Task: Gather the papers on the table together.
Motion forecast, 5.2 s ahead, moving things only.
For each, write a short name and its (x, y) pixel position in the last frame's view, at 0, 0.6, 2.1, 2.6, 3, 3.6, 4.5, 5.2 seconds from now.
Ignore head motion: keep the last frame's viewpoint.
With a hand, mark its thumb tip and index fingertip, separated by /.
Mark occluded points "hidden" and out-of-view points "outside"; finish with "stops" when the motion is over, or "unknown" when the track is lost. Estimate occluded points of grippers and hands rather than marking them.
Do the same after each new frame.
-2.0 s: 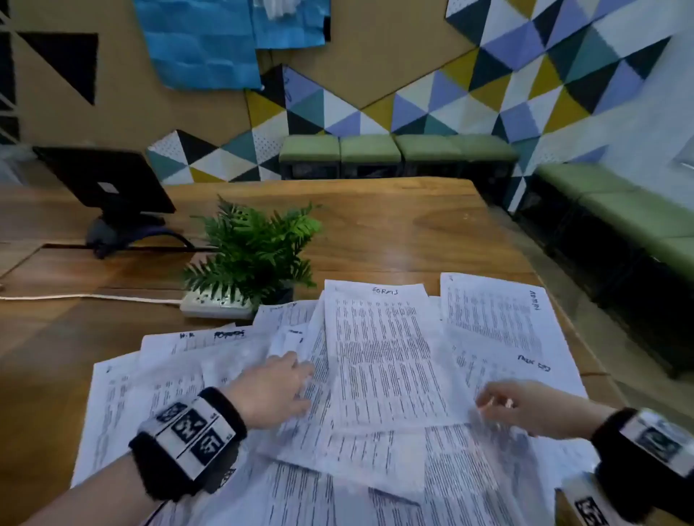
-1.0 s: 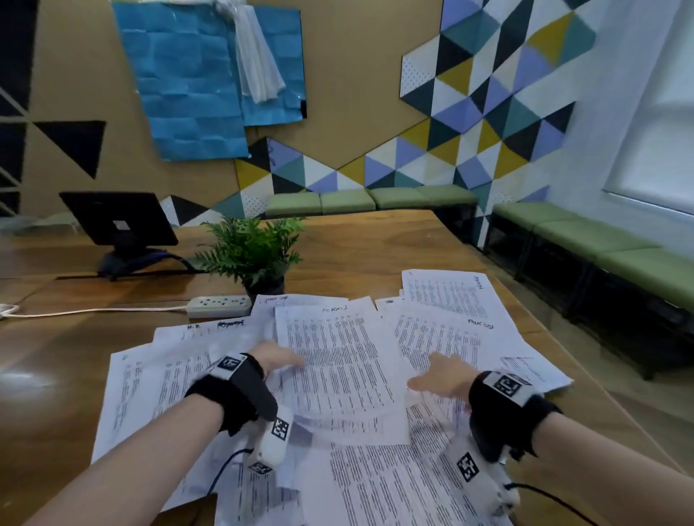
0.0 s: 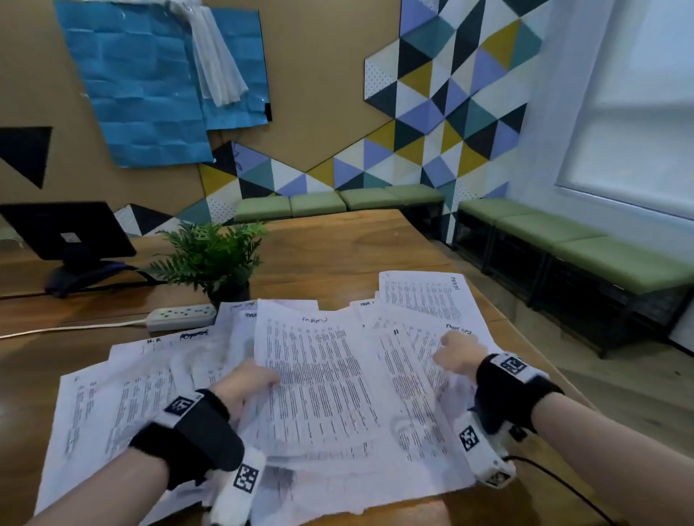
stack of printed white papers: (331, 390) (333, 372) (329, 407) (363, 401) (371, 403) (343, 395) (316, 372) (332, 382)
printed sheet marked ADMIN: (426, 300) (426, 300) (325, 319) (385, 298) (402, 309) (386, 310) (394, 311) (390, 315)
left hand: (280, 382)/(282, 365) (272, 386)/(283, 355) (277, 389)/(236, 345) (282, 345)/(281, 357) (257, 367)/(192, 371) (211, 321)/(214, 291) (192, 359)/(191, 339) (251, 363)/(254, 361)
right hand: (438, 352)/(447, 349) (451, 362)/(487, 346) (368, 365)/(399, 345) (410, 370)/(401, 352) (423, 378)/(414, 366) (417, 384)/(411, 370) (414, 378)/(403, 371) (411, 364)/(416, 344)

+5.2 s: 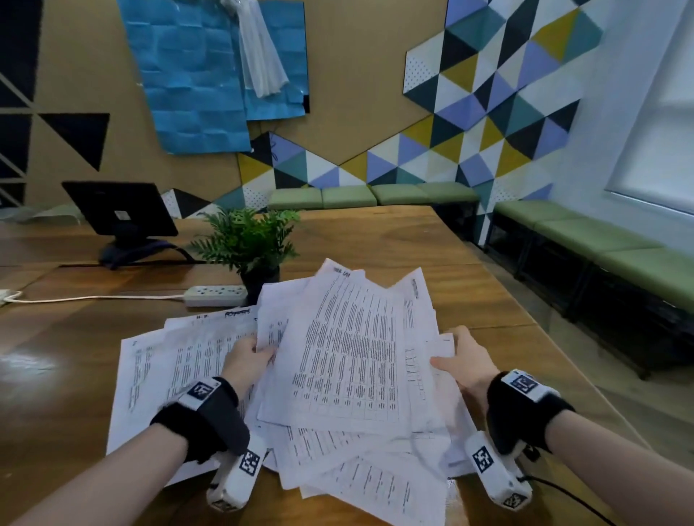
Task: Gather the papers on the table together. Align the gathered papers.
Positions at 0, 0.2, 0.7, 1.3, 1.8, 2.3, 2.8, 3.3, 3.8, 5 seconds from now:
stack of printed white papers: (352, 369) (347, 370) (344, 378) (345, 379) (348, 394) (363, 396) (366, 403) (384, 401) (404, 399) (389, 398)
printed sheet marked ADMIN: (414, 309) (416, 316) (406, 311) (417, 314) (407, 311) (397, 309) (387, 306) (400, 307) (409, 307) (404, 304)
left hand: (277, 343)/(280, 342) (273, 355)/(276, 354) (256, 348)/(264, 346) (261, 350)/(267, 347) (266, 350)/(279, 355) (289, 340)/(299, 338) (308, 354)/(294, 339) (334, 361)/(315, 352) (230, 345)/(210, 345) (151, 333)/(152, 305)
right hand: (433, 359)/(439, 340) (439, 362)/(440, 348) (442, 335)/(442, 337) (420, 362)/(409, 342) (422, 315)/(408, 293) (489, 398)/(496, 412) (443, 363)/(458, 371) (436, 382)/(440, 384) (455, 399)/(449, 386) (451, 389)/(443, 383)

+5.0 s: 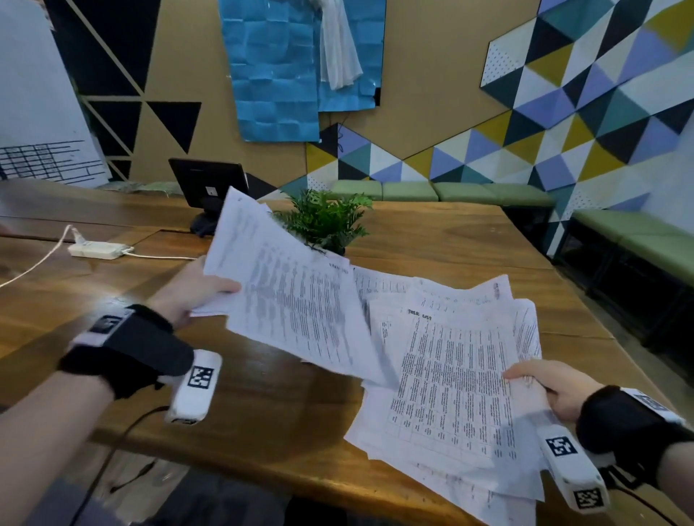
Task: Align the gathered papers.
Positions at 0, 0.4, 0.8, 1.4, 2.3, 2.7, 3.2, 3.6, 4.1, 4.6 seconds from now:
stack of printed white papers: (445, 380) (435, 379) (440, 390) (442, 384) (434, 375) (434, 363) (425, 363) (426, 308) (442, 215) (429, 250)
printed sheet marked ADMIN: (466, 295) (475, 302) (473, 292) (477, 285) (450, 285) (449, 279) (449, 284) (478, 184) (495, 76) (477, 150)
left hand: (241, 286)/(242, 264) (323, 329)/(322, 317) (391, 352)/(394, 332) (360, 334)/(314, 313) (374, 319)/(351, 330) (376, 330)/(374, 325) (383, 330)/(384, 324) (387, 276)/(385, 256) (384, 229)/(386, 198) (380, 246)/(353, 217)
right hand: (508, 384)/(500, 378) (507, 362)/(497, 361) (514, 340)/(487, 355) (510, 392)/(498, 375) (520, 347)/(512, 349) (514, 332)/(502, 332) (497, 332)/(496, 332) (473, 309)/(467, 310) (473, 251)/(472, 234) (497, 228)/(493, 218)

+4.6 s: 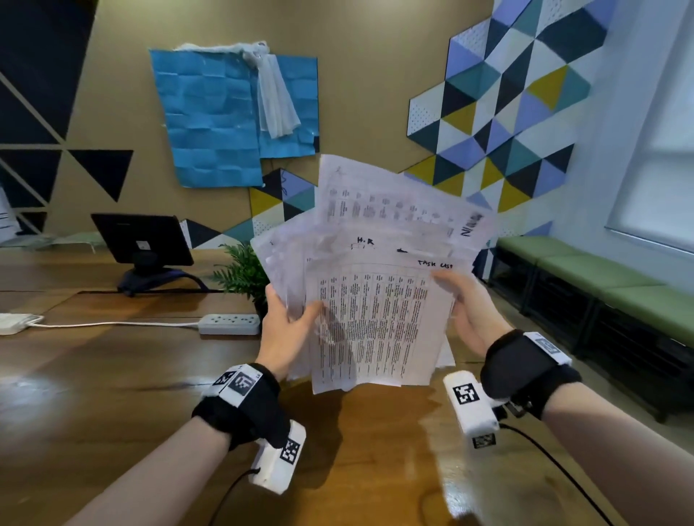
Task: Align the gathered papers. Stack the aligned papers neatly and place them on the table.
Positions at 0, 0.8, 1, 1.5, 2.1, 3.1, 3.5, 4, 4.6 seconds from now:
stack of printed white papers: (371, 298) (365, 307) (356, 311) (374, 315) (370, 312) (363, 328) (350, 431) (342, 435) (350, 439)
printed sheet marked ADMIN: (403, 204) (390, 214) (363, 224) (402, 202) (472, 243) (470, 259) (406, 327) (408, 258) (366, 437)
left hand: (323, 299)/(294, 272) (321, 316)/(300, 298) (323, 320)/(306, 302) (321, 311)/(319, 290) (327, 277)/(347, 252) (334, 270)/(339, 266) (308, 381)/(315, 375) (303, 388)/(308, 385) (315, 395)/(323, 370)
right hand: (429, 274)/(425, 263) (421, 270)/(431, 259) (424, 272)/(426, 260) (410, 274)/(424, 260) (457, 263)/(448, 236) (472, 292)/(469, 281) (446, 343)/(446, 343) (497, 227)/(501, 225) (404, 375)/(415, 335)

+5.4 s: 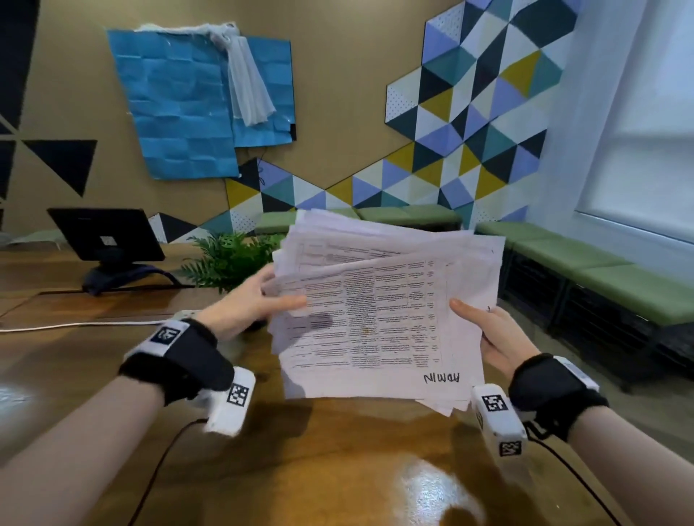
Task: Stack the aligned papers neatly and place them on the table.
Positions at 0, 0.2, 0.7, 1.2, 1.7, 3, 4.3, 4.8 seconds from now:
stack of printed white papers: (374, 309) (369, 322) (357, 326) (352, 327) (352, 331) (369, 291) (348, 313) (349, 315)
printed sheet marked ADMIN: (369, 329) (364, 337) (357, 332) (352, 333) (352, 335) (369, 295) (348, 318) (349, 315)
left hand: (311, 301)/(308, 268) (296, 310)/(301, 285) (295, 304)/(279, 287) (306, 289)/(303, 235) (298, 294)/(297, 278) (334, 260)/(344, 245) (305, 288)/(288, 263) (304, 294)/(290, 278)
right hand: (451, 304)/(440, 294) (437, 312)/(433, 300) (422, 304)/(417, 294) (412, 288)/(409, 241) (406, 290)/(401, 260) (434, 322)/(483, 293) (391, 251)/(391, 217) (399, 250)/(407, 212)

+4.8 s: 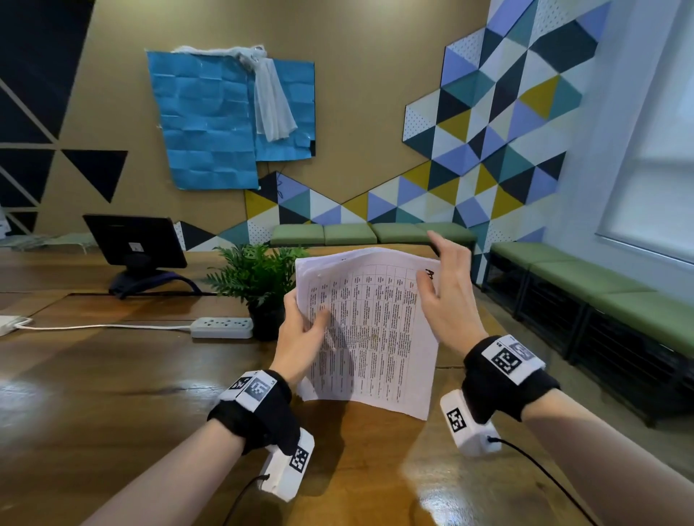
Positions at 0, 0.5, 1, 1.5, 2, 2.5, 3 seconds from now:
stack of printed white papers: (369, 331) (372, 327) (375, 329) (375, 333) (371, 318) (369, 328) (376, 352)
printed sheet marked ADMIN: (369, 331) (372, 327) (375, 329) (375, 333) (371, 320) (369, 328) (376, 352)
left hand: (325, 308)/(312, 291) (338, 307)/(320, 294) (314, 237)/(317, 251) (341, 241)/(307, 238) (315, 263)/(311, 251) (323, 330)/(319, 317) (331, 354)/(333, 338)
right hand: (421, 269)/(430, 232) (400, 308)/(403, 291) (398, 309)/(394, 298) (403, 302)/(396, 296) (404, 301)/(401, 288) (397, 338)/(398, 326) (418, 357)/(418, 344)

